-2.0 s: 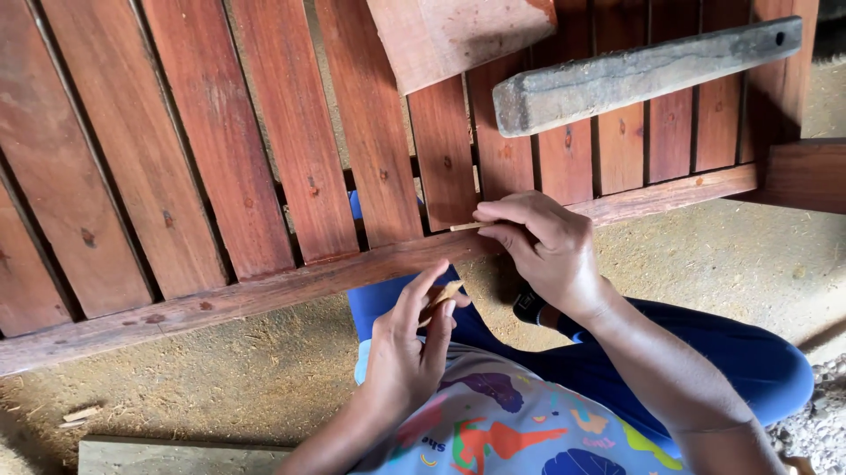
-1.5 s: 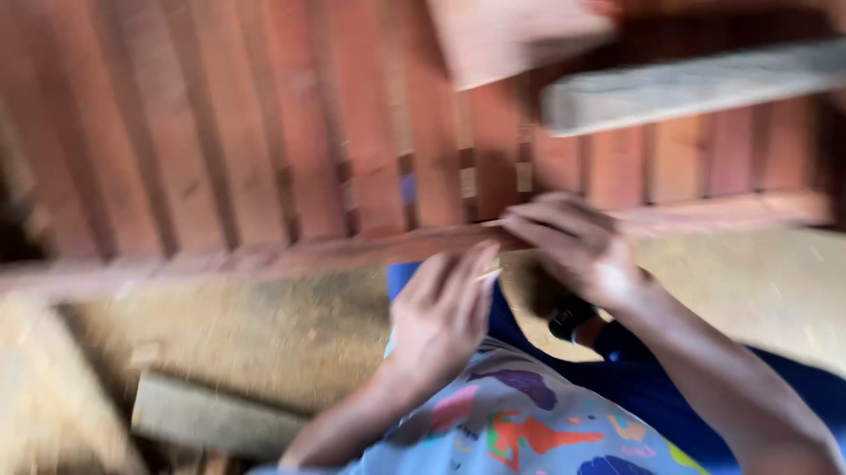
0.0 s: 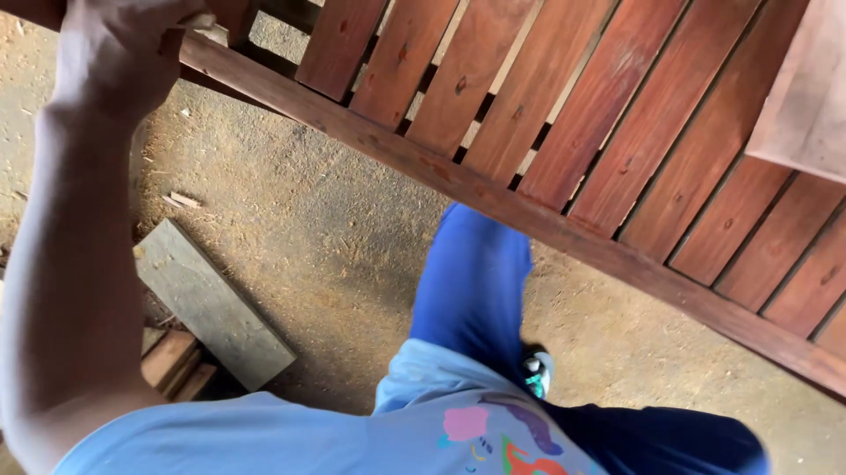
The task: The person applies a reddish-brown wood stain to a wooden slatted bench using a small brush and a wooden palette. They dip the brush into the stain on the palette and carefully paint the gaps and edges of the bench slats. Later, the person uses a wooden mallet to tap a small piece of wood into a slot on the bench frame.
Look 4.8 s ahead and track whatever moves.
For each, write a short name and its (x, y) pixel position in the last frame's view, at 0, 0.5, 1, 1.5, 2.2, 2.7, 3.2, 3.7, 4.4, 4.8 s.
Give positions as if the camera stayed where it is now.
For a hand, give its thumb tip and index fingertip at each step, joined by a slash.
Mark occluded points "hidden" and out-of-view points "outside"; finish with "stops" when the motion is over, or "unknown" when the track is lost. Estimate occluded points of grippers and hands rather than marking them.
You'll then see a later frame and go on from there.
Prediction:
grey wooden block mallet: hidden (593, 369) (458, 164) (326, 108) (321, 107) (393, 102) (340, 114) (366, 96) (483, 171) (394, 276)
small pale wood strip: (205, 26) (194, 27) (180, 28) (165, 30) (78, 89) (130, 82) (145, 86) (158, 81) (199, 36) (173, 47)

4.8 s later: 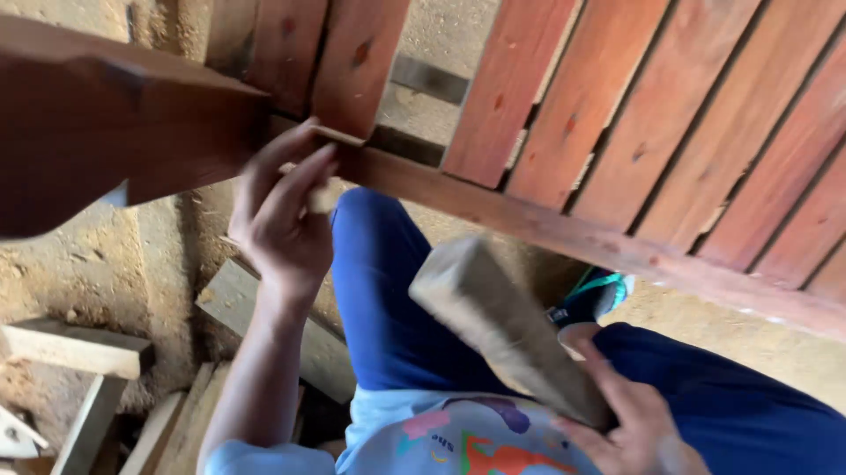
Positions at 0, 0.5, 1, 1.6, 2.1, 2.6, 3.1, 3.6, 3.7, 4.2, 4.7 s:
grey wooden block mallet: (509, 332) outside outside (438, 98) (325, 293) (344, 446) (243, 2) hidden (154, 60) (593, 472) outside
small pale wood strip: (319, 198) (308, 192) (333, 222) (295, 323) (326, 371) (311, 357) (354, 329) (346, 398) (336, 381) (365, 300) (406, 183)
left hand: (315, 174)/(325, 152) (357, 144)/(273, 115) (323, 174)/(323, 174) (289, 302)/(301, 296) (317, 370)/(329, 362) (302, 356)/(314, 337) (333, 336)/(344, 310) (326, 410)/(326, 382) (315, 403)/(314, 373) (320, 168)/(269, 111) (405, 172)/(413, 155)
right hand: (562, 424)/(590, 345) outside outside (518, 352)/(533, 168) (411, 395)/(448, 238) outside/(450, 423) (310, 300)/outside unknown

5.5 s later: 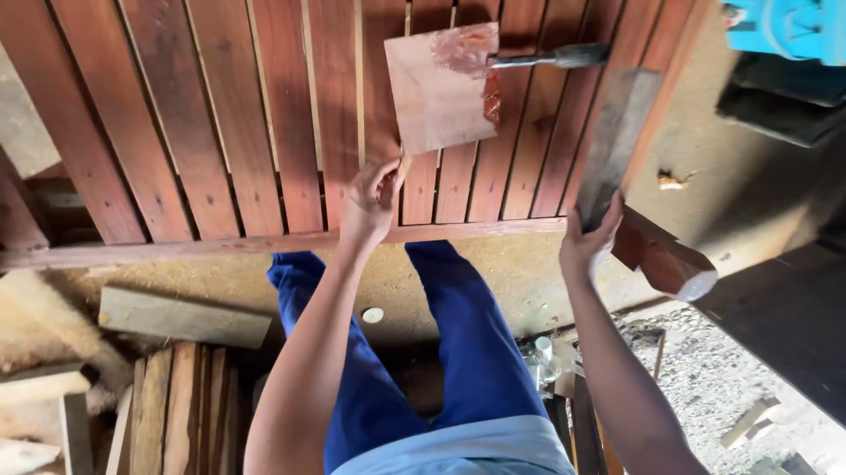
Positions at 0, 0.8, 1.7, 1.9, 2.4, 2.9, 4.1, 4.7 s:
grey wooden block mallet: (612, 145) (104, 269) stops
stained wooden palette board: (444, 87) (444, 87) (196, 295) (156, 335) (50, 390) (45, 396) (42, 365) (77, 256)
dark-handled chisel: (553, 58) (556, 63) (379, 272) (260, 320) (209, 334) (217, 311) (235, 253) (98, 222)
small pale wood strip: (402, 172) (362, 113) stops
left hand: (397, 176)/(398, 163) (456, 130)/(379, 110) (193, 330)/(189, 321) (149, 369)/(151, 361) (64, 426)/(62, 419) (47, 425)/(62, 398) (75, 377)/(92, 360) (104, 256)/(129, 262)
right hand: (568, 206)/(617, 191) (559, 96)/(567, 60) (309, 303)/(292, 278) (179, 374)/(152, 362) (100, 390)/(88, 365) (120, 363)/(109, 346) (147, 299)/(138, 291) outside

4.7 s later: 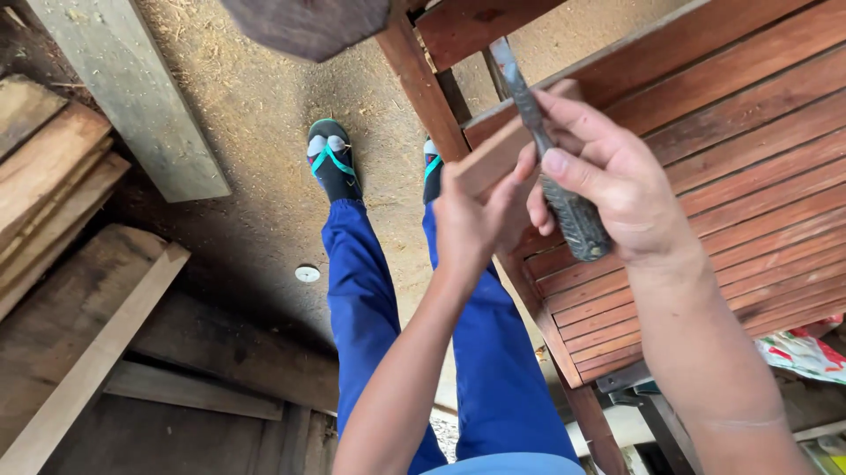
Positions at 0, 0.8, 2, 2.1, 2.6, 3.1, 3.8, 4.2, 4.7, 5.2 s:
stained wooden palette board: (502, 148) (576, 105) stops
dark-handled chisel: (546, 148) (466, 133) (501, 95) (515, 113) (466, 127) (462, 125) (498, 134) (468, 147) (463, 176) (487, 115)
left hand: (517, 178)/(475, 174) (450, 91)/(457, 91) (434, 94)/(422, 93) (438, 103)/(427, 102) (433, 76)/(430, 64) (429, 78)/(414, 86) (395, 114)/(384, 110) (387, 129)/(377, 123) (407, 84)/(393, 65) (410, 102)/(419, 74)
right hand: (544, 163)/(523, 99) (468, 151)/(462, 103) (510, 126)/(509, 80) (516, 135)/(515, 86) (473, 144)/(467, 100) (462, 135)/(457, 93) (495, 124)/(491, 78) (467, 135)/(459, 99) (454, 139)/(439, 136) (489, 126)/(488, 84)

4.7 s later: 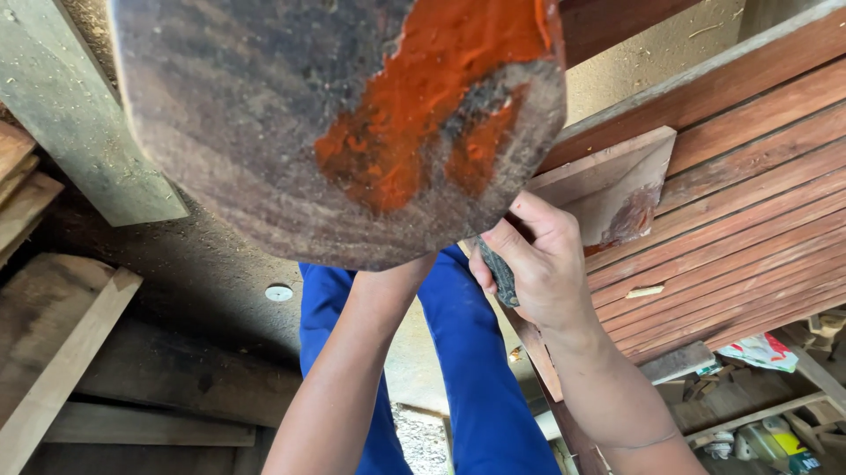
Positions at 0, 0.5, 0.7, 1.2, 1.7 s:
dark-handled chisel: (492, 257) (521, 191) (486, 202) (478, 217) (519, 205)
left hand: (418, 139)/(404, 119) (422, 161)/(435, 132) (436, 158)/(438, 132) (441, 184)/(436, 193) (423, 187)/(417, 208)
right hand: (482, 215)/(462, 208) (526, 207)/(521, 153) (495, 218)/(485, 164) (475, 215)/(469, 164) (521, 192)/(513, 144)

